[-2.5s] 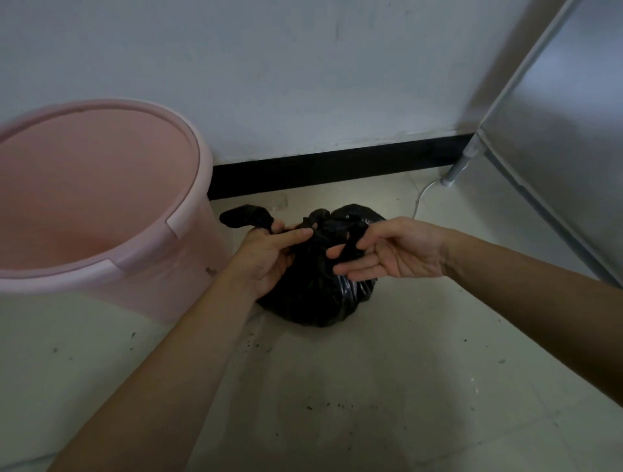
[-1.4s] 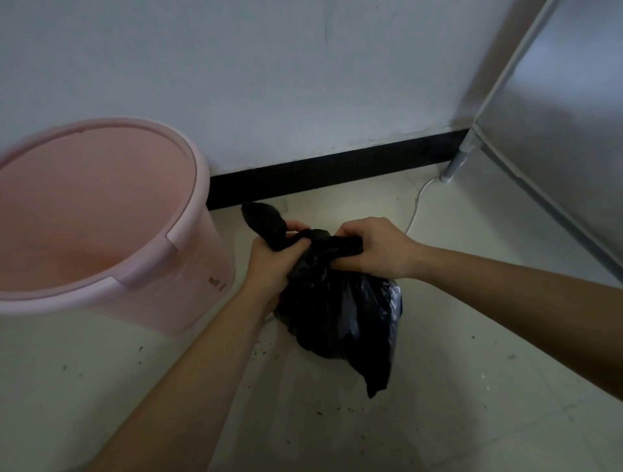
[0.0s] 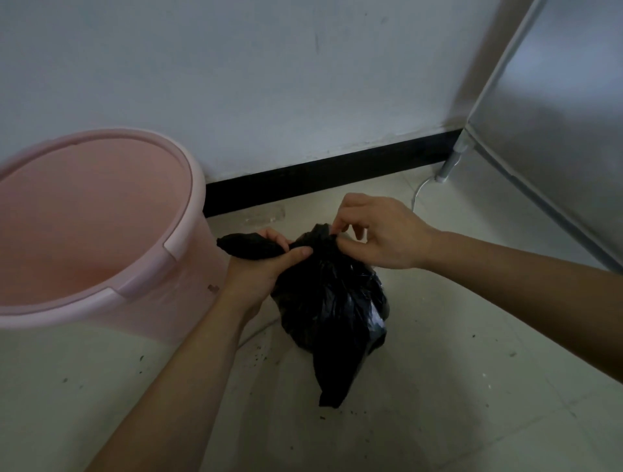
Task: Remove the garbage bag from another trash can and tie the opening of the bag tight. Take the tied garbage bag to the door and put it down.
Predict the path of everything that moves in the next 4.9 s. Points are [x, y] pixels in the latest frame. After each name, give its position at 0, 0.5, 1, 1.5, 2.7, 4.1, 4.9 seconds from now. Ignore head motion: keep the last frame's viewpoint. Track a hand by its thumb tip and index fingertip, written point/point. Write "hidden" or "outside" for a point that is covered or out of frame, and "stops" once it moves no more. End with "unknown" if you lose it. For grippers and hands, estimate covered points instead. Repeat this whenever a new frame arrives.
black garbage bag: [331, 302] [320, 307] [329, 306] [319, 305] hidden hidden hidden
left hand: [309, 251]/[287, 252] [312, 252]/[290, 252] [307, 283]/[284, 285] [285, 276]/[280, 285] unknown
right hand: [335, 237]/[332, 235] [326, 247]/[338, 240] [359, 263]/[374, 257] [337, 287]/[344, 268] unknown

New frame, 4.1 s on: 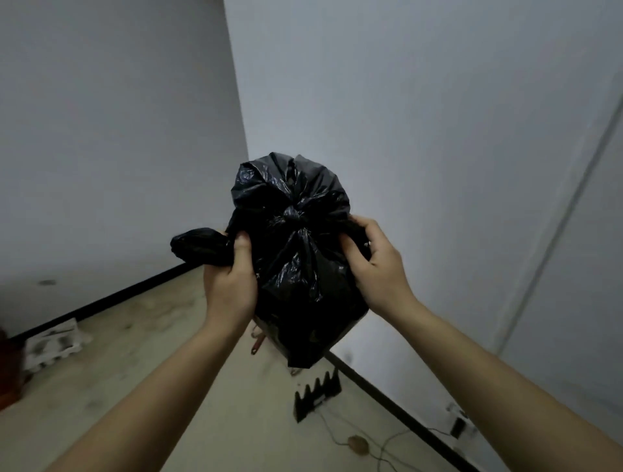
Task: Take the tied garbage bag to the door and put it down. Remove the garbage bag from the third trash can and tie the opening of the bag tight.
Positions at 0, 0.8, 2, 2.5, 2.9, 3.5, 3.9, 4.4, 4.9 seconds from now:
black garbage bag: [297, 255] [164, 162] [203, 132] [226, 139] [245, 160] [252, 226] [253, 230] [251, 203] hidden
left hand: [244, 230]/[257, 231] [137, 162]/[138, 163] [198, 133]/[201, 136] [224, 142]/[226, 146] [243, 163]/[242, 167] [249, 226]/[249, 229] [250, 229]/[249, 233] [248, 195]/[249, 197] [236, 109]/[236, 106]
right hand: [341, 233]/[339, 218] [184, 159]/[185, 155] [218, 135]/[220, 134] [238, 145]/[240, 144] [255, 166]/[256, 165] [259, 229]/[260, 229] [259, 234]/[261, 236] [264, 199]/[267, 200] [250, 112]/[254, 108]

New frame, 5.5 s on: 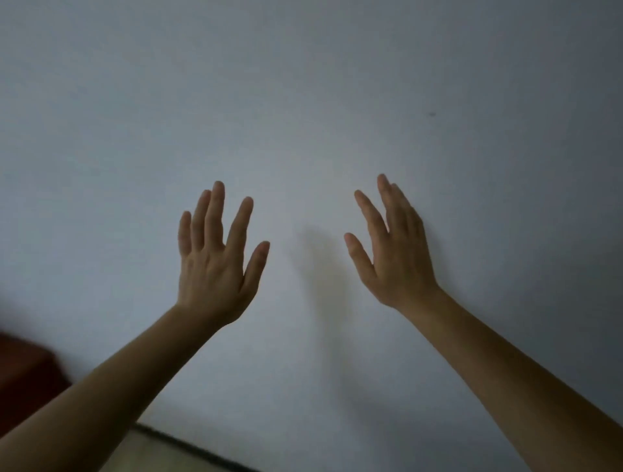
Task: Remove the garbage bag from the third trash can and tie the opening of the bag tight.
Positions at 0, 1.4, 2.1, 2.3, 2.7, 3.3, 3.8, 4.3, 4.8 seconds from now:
right hand: [351, 235]/[360, 194] outside outside outside outside outside outside outside outside

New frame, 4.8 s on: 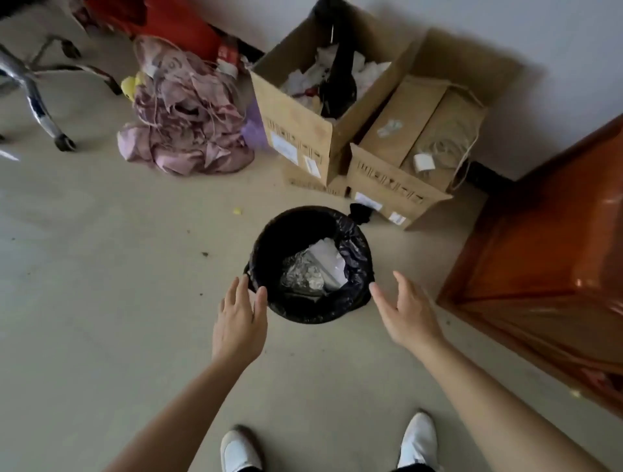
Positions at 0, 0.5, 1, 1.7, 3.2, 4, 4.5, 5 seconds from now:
black garbage bag with loop handles: [311, 264] [312, 266] [298, 253] [308, 260] [299, 250] [298, 256] [237, 269] [167, 285]
left hand: [263, 289]/[244, 274] [256, 283]/[258, 285] [232, 243]/[231, 242] [300, 243]/[271, 212] [236, 228]/[247, 234] [244, 231]/[260, 235] unknown
right hand: [374, 283]/[397, 270] [356, 267]/[357, 266] [339, 263]/[347, 249] [361, 255]/[353, 265] [371, 211]/[369, 207] [320, 223]/[326, 215] unknown

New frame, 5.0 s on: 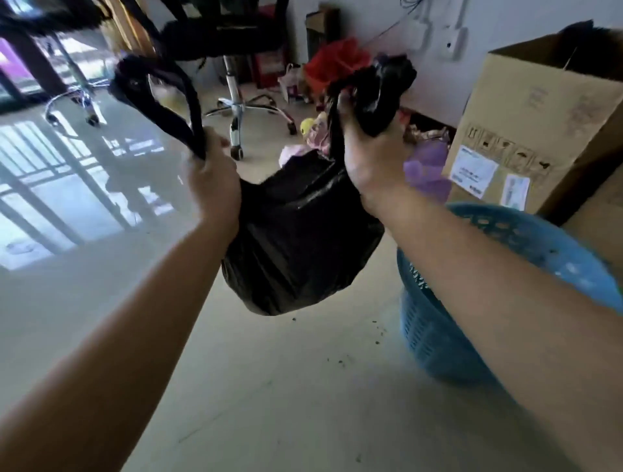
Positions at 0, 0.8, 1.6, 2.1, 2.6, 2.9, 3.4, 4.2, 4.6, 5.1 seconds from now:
black garbage bag with loop handles: [300, 232] [304, 325] [307, 317] [308, 341] [310, 342] [314, 336] [306, 328] [303, 339] [322, 351] [323, 364]
left hand: [207, 122]/[226, 140] [296, 258]/[293, 251] [273, 262]/[252, 265] [295, 260]/[303, 275] [288, 249]/[283, 277] [287, 265]/[297, 285] [259, 243]/[278, 243] [284, 255]/[288, 277] [251, 276]/[269, 299] [279, 271]/[283, 306]
right hand: [341, 104]/[347, 105] [302, 275]/[315, 288] [338, 246]/[330, 255] [326, 293]/[333, 296] [316, 300]/[331, 299] [329, 230]/[311, 265] [320, 241]/[318, 247] [333, 291]/[336, 301] [327, 345]/[320, 341] [331, 284]/[327, 293]

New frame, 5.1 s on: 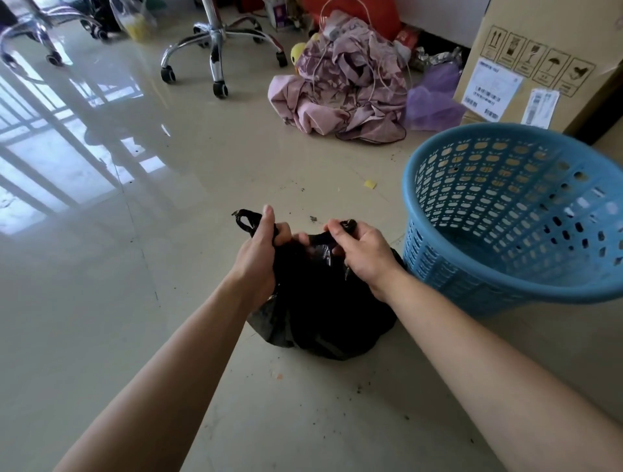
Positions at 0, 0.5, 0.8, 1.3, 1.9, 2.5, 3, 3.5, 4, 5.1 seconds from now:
black garbage bag with loop handles: [321, 302] [288, 277] [285, 272] [287, 277] [292, 270] [303, 287] [307, 299] [313, 300] [313, 304] [309, 294]
left hand: [270, 206]/[276, 243] [145, 246]/[177, 261] [152, 215]/[212, 227] [238, 264]/[234, 250] [231, 226]/[236, 234] [253, 236]/[258, 245] [289, 264]/[289, 260] [278, 241]/[280, 254] [289, 242]/[294, 269] [292, 275]/[262, 260]
right hand: [329, 219]/[325, 230] [367, 217]/[361, 232] [328, 186]/[326, 192] [309, 243]/[317, 256] [333, 220]/[321, 234] [318, 235]/[313, 247] [323, 260]/[329, 266] [317, 250]/[322, 242] [318, 197]/[306, 206] [332, 239]/[316, 214]

